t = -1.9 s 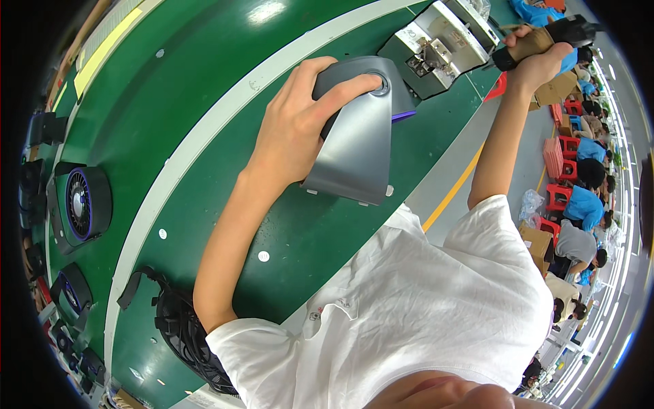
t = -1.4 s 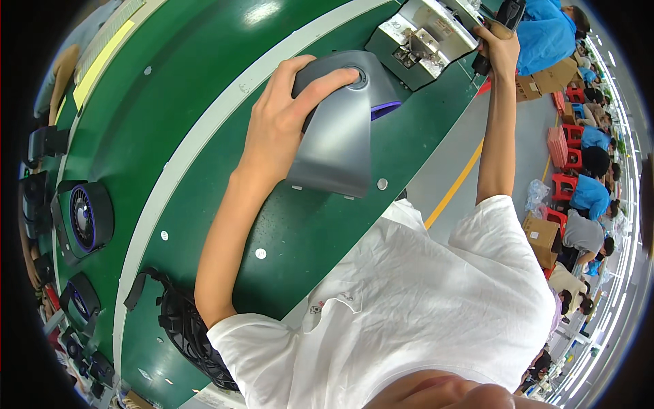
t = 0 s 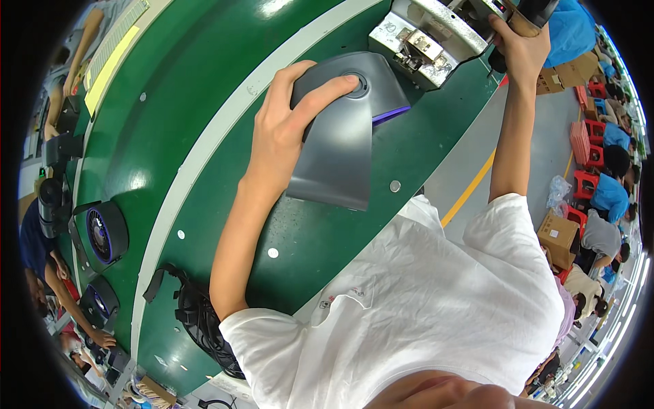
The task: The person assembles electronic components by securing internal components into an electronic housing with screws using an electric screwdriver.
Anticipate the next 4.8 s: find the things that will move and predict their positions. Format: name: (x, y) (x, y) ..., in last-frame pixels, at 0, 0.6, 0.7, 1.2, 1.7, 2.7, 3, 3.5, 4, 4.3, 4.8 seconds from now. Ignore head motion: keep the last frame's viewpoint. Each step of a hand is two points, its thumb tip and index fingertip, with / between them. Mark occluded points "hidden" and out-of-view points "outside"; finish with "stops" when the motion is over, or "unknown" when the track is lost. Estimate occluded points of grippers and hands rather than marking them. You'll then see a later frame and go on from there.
black electric screwdriver with taped grip: (525, 22) (544, 30) (528, 10) (499, 20) (536, 30) (400, 15) (378, 25) outside (448, 4) (449, 9) (400, 14)
metal screw feeder box: (434, 36) (455, 32) (436, 33) (428, 34) (420, 18) stops
gray fan with purple ring and stand: (342, 125) (324, 93) (332, 115) (339, 111) (346, 99) (319, 96) (313, 92) (354, 95) (329, 81) (330, 83) (330, 91)
left hand: (321, 109)/(354, 78) (329, 99)/(363, 67) (333, 116)/(366, 85) (330, 108)/(359, 76) (333, 111)/(360, 76) (340, 110)/(350, 64) (342, 107)/(353, 60) (330, 103)/(325, 57) (316, 98)/(362, 112) (319, 93)/(366, 113) (322, 92)/(372, 116)
right hand: (493, 11)/(512, 12) (502, 9)/(526, 2) (500, 3)/outside (484, 3)/outside (521, 4)/(520, 8) unknown

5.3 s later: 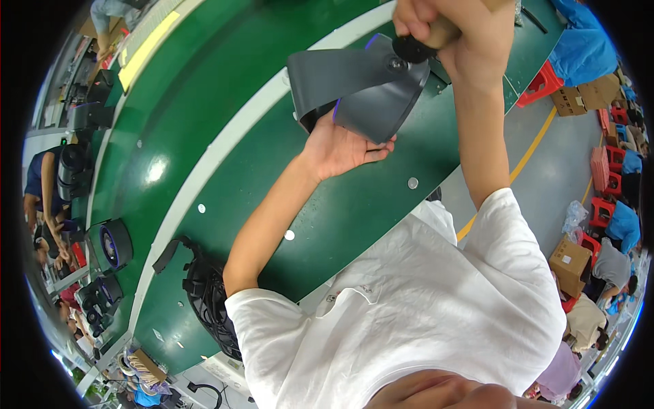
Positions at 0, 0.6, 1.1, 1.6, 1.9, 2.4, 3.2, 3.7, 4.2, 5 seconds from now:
black electric screwdriver with taped grip: (439, 31) (499, 81) (497, 92) (482, 74) (493, 77) (512, 19) (483, 24) (416, 13) (504, 14) (453, 5)
gray fan with purple ring and stand: (360, 87) (182, 91) stops
gray fan with purple ring and stand: hidden outside outside outside (326, 34) (367, 107) (366, 110) (368, 102) (374, 100) (373, 96)
left hand: (345, 92)/(390, 112) (141, 71)/(150, 69) outside outside (290, 34)/outside (364, 105)/(375, 69) (350, 110)/(371, 64) (352, 103)/(372, 56) (357, 105)/(382, 56) (358, 100)/(380, 54)
right hand: outside (471, 76)/(488, 55) (464, 92)/(483, 63) (450, 90)/(474, 63) (466, 86)/(480, 58) (555, 25)/(505, 1) (556, 29)/outside outside (523, 12)/outside unknown

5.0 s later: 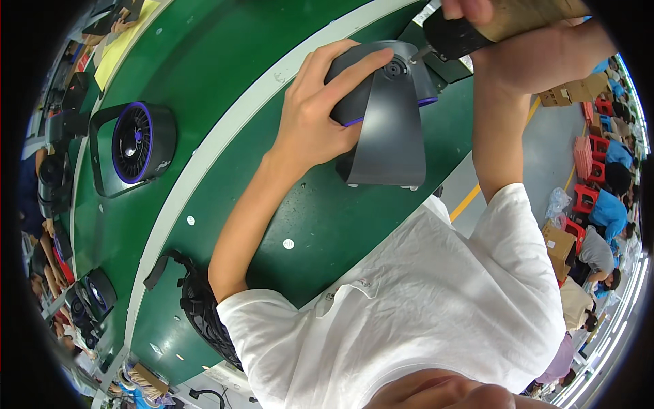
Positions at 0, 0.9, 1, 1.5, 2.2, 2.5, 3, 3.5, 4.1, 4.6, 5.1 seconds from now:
black electric screwdriver with taped grip: (506, 18) (502, 33) (536, 28) (462, 28) (477, 23) (470, 24) (476, 62) (465, 82) (533, 70) (518, 38) (511, 37)
gray fan with purple ring and stand: (382, 110) (379, 107) (362, 115) (351, 88) (364, 89) (361, 90) (205, 65) (148, 84) stops
gray fan with purple ring and stand: outside outside outside outside outside outside outside outside (185, 24) (347, 111) (372, 109)
left hand: (359, 107)/(394, 58) (356, 112)/(360, 54) (350, 98)/(349, 69) (339, 97)/(382, 118) (345, 96)/(389, 119) (344, 95)/(387, 118) (173, 65)/(186, 68) (179, 9)/outside (174, 32)/(148, 18) (343, 97)/(360, 57) (363, 100)/(388, 61)

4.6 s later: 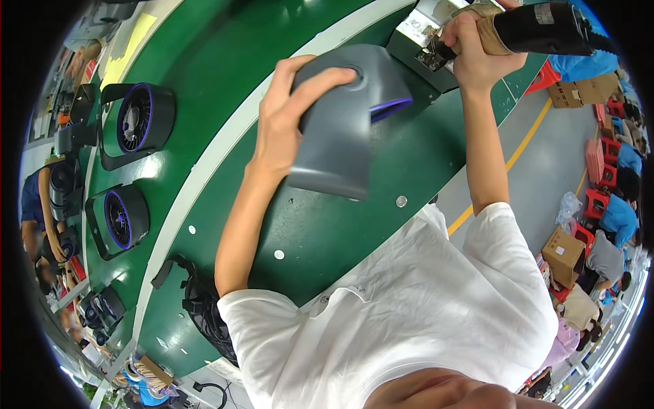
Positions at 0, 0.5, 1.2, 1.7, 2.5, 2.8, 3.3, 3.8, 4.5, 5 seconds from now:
black electric screwdriver with taped grip: (516, 31) (501, 29) (452, 50) (538, 23) (482, 46) (469, 52) (434, 60) (543, 45) (481, 70) (535, 33)
gray fan with purple ring and stand: (342, 118) (360, 120) (364, 135) (366, 104) (358, 100) (355, 103) (344, 106) (273, 93) (135, 156) (135, 156)
gray fan with purple ring and stand: (195, 18) (195, 18) (195, 18) (195, 18) (195, 18) (195, 18) (195, 18) (195, 18) (164, 37) (164, 39)
left hand: (332, 105)/(344, 64) (353, 108)/(373, 66) (348, 105)/(385, 68) (336, 78)/(386, 97) (344, 82)/(395, 116) (344, 86)/(393, 118) (334, 81)/(382, 109) (237, 62)/(277, 55) (160, 12)/(139, 4) (144, 43)/(116, 39)

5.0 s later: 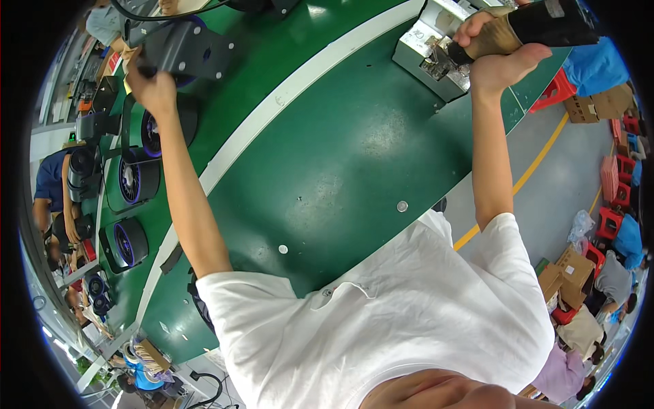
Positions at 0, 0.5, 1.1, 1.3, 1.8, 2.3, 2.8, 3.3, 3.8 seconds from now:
black electric screwdriver with taped grip: (516, 31) (488, 26) (453, 41) (444, 46) (512, 47) (485, 33) (452, 27) (416, 42) (464, 72)
gray fan with purple ring and stand: (184, 51) (324, 156) (335, 155) (327, 162) (356, 147) (336, 103) (340, 108) (339, 108) (194, 104)
left hand: (166, 54)/(140, 47) (342, 123)/(358, 91) (367, 128)/(378, 87) (354, 126)/(381, 92) (362, 114)/(355, 64) (342, 106)/(381, 122) (347, 101)/(387, 121) (343, 101)/(384, 118) (168, 96)/(179, 93)
right hand: (548, 66)/outside (535, 10)/outside unknown

